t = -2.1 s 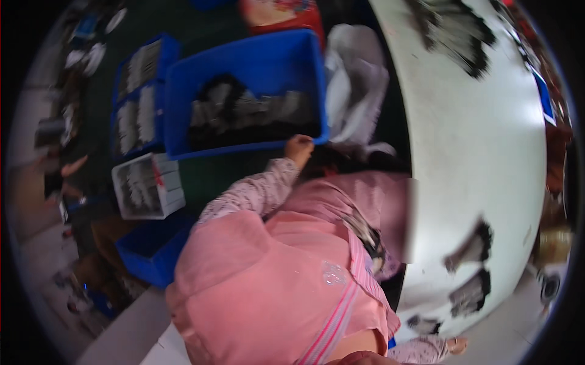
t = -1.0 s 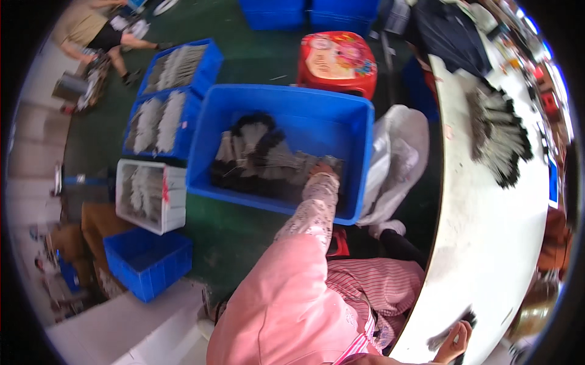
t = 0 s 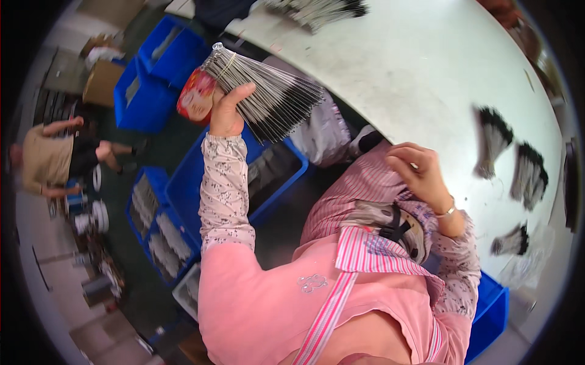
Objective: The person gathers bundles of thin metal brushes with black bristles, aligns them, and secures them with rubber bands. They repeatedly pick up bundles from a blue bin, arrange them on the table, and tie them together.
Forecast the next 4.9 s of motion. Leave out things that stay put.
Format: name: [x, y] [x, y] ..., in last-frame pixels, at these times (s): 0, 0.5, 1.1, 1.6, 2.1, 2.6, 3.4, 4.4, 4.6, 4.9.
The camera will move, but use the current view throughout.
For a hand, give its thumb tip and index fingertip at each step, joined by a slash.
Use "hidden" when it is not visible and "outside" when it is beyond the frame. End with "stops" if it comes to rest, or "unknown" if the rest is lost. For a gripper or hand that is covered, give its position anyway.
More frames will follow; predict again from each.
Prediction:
large bundle of black-bristled wire brushes: [261, 94] [448, 133] [433, 124] [427, 115] [424, 122] [430, 132] [421, 113] [427, 110] [427, 102] [424, 110]
yellow rubber band: [226, 64] [432, 192] [421, 167] [416, 161] [412, 155] [424, 162] [415, 172] [458, 194] [466, 196] [484, 208]
left hand: [253, 88]/[245, 69] [429, 163]/[437, 169] [423, 145]/[423, 134] [411, 125]/[416, 135] [417, 136]/[419, 143] [429, 139]/[434, 142] [430, 131]/[430, 129] [434, 112]/[438, 110] [429, 122]/[436, 120] [425, 120]/[430, 124]
right hand: [393, 160]/[393, 158] [456, 157]/[434, 145] [432, 144]/[423, 139] [428, 149]/[438, 144] [418, 163]/[420, 160] [428, 172]/[429, 168] [420, 186]/[426, 185] [476, 187]/[473, 185] [470, 197]/[471, 197] [483, 211]/[484, 215]

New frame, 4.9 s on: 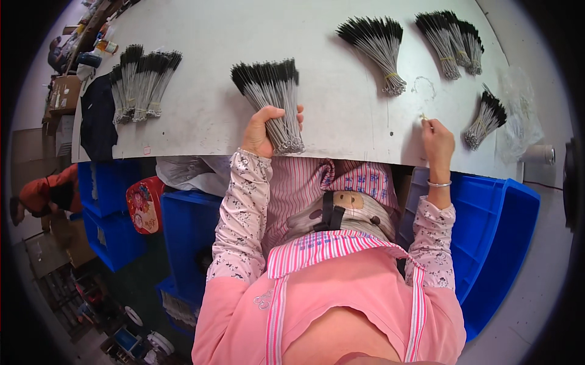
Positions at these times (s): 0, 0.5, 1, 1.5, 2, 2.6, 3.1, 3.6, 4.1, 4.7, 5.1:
large bundle of black-bristled wire brushes: [272, 100] [264, 89] [261, 92] [257, 94] [258, 91] [251, 91] [246, 89] [240, 89] [240, 87] [249, 85] [249, 86]
left hand: [278, 112]/[293, 103] [266, 99]/[269, 96] [238, 103]/[238, 99] [212, 104]/[209, 99] [286, 125]/[273, 98] [288, 125]/[256, 95] [307, 129]/[278, 97] [280, 102]/[269, 101] [280, 100]/[267, 98] [289, 112]/[280, 103] [278, 106]/[275, 104]
right hand: [424, 122]/[429, 123] [396, 105]/[397, 103] [302, 118]/[296, 102] [321, 115]/[321, 100] [315, 134]/[319, 110] [318, 129]/[320, 105] [350, 102]/[357, 81] [379, 71]/[386, 56] [316, 117]/[316, 99] [314, 120]/[318, 101] [311, 114]/[315, 90]

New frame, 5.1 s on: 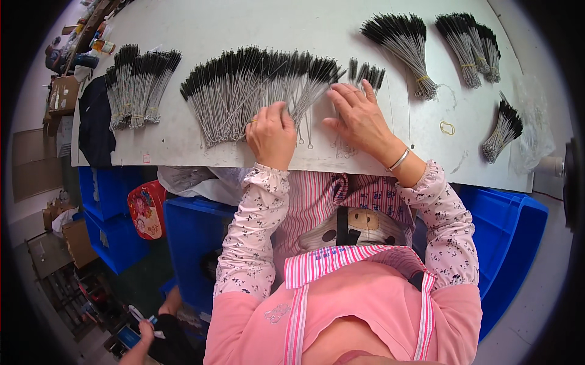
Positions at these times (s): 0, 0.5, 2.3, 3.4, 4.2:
large bundle of black-bristled wire brushes: [256, 89] [257, 91] [229, 94] [234, 93] [239, 93]
left hand: [289, 113]/[285, 109] [293, 112]/[284, 106] [273, 78]/[262, 83] [296, 98]/[286, 97] [319, 122]/[308, 122]
right hand: [326, 123]/[330, 96] [315, 131]/[315, 104] [299, 119]/[317, 103] [317, 86]/[325, 93] [395, 41]/[386, 44]

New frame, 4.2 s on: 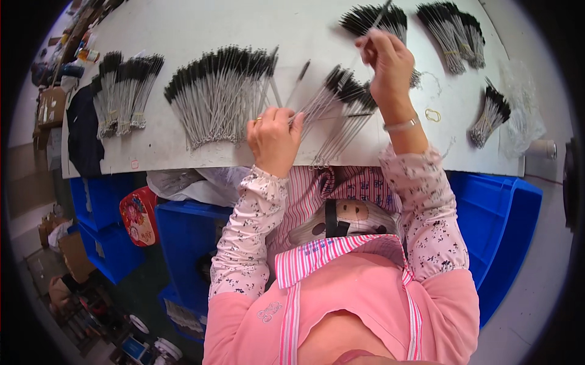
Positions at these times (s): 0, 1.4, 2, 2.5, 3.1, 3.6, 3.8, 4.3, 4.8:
pair of thin wire brushes: hidden hidden [380, 190] [392, 193] [398, 192] [394, 181] [396, 174] stops
left hand: [302, 116]/[291, 117] [341, 107]/[334, 106] [379, 182]/[380, 192] [391, 180]/[394, 193] [394, 177]/[400, 187] [389, 166]/[395, 176] [392, 162]/[397, 173] [391, 163]/[392, 177] [398, 173]/[397, 188]
right hand: [374, 31]/[365, 35] [380, 128]/[382, 121] [388, 185]/[386, 181] [401, 178]/[396, 175] [406, 178]/[398, 175] [404, 167]/[394, 163] [404, 161]/[394, 163] [404, 161]/[395, 167] [397, 157]/[394, 165]

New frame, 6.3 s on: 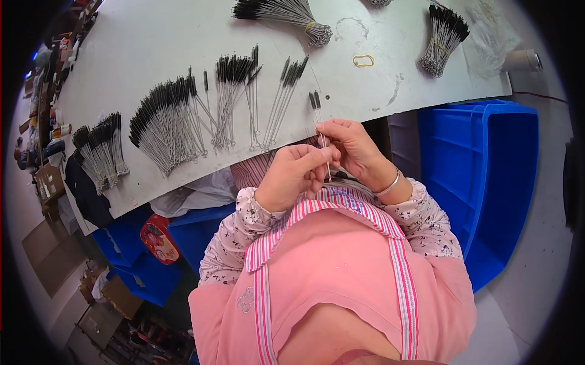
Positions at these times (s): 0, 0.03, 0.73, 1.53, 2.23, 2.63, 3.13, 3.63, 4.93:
pair of thin wire brushes: [322, 137] [322, 137] [320, 139] [321, 100] [143, 59] [240, 101] [304, 153] [306, 151] [316, 132]
left hand: [326, 149]/[331, 165] [325, 149]/[331, 164] [321, 155]/[331, 165] [322, 146]/[322, 143] [181, 94]/[187, 89] [245, 138]/[256, 139] [297, 168]/[311, 169] [302, 166]/[321, 164] [311, 160]/[315, 165]
right hand: [322, 123]/[325, 134] [322, 123]/[325, 135] [319, 128]/[323, 138] [317, 121]/[319, 121] [151, 79]/[158, 78] [237, 103]/[247, 113] [301, 139]/[307, 152] [306, 136]/[314, 153] [317, 141]/[323, 144]

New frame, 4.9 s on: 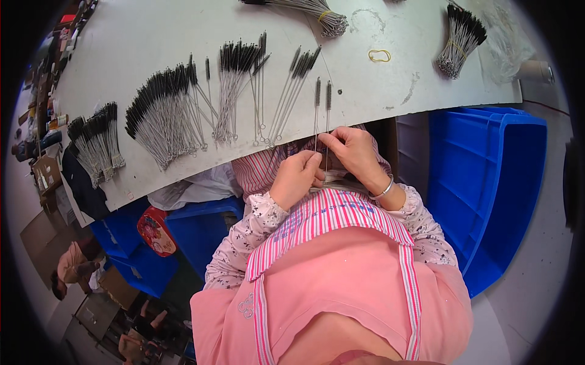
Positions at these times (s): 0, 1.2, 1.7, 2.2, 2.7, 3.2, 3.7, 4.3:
pair of thin wire brushes: [323, 128] hidden [322, 135] [337, 134] [344, 131] [346, 126] [340, 124] [323, 136]
small bunch of thin wire brushes: [292, 91] [292, 91] [292, 91] [292, 91] [292, 91] [292, 88] [293, 100] [301, 136]
left hand: [317, 158]/[321, 162] [321, 143]/[333, 154] [318, 148]/[336, 151] [332, 152]/[351, 154] [341, 151]/[353, 160] [293, 108]/[273, 101] [290, 112]/[284, 108] [311, 137]/[323, 136]
right hand: [324, 137]/[330, 141] [322, 116]/[328, 131] [326, 119]/[326, 138] [337, 123]/[335, 140] [342, 124]/[342, 139] [343, 125]/[342, 139] [337, 127]/[336, 138] [323, 141]/[321, 148]

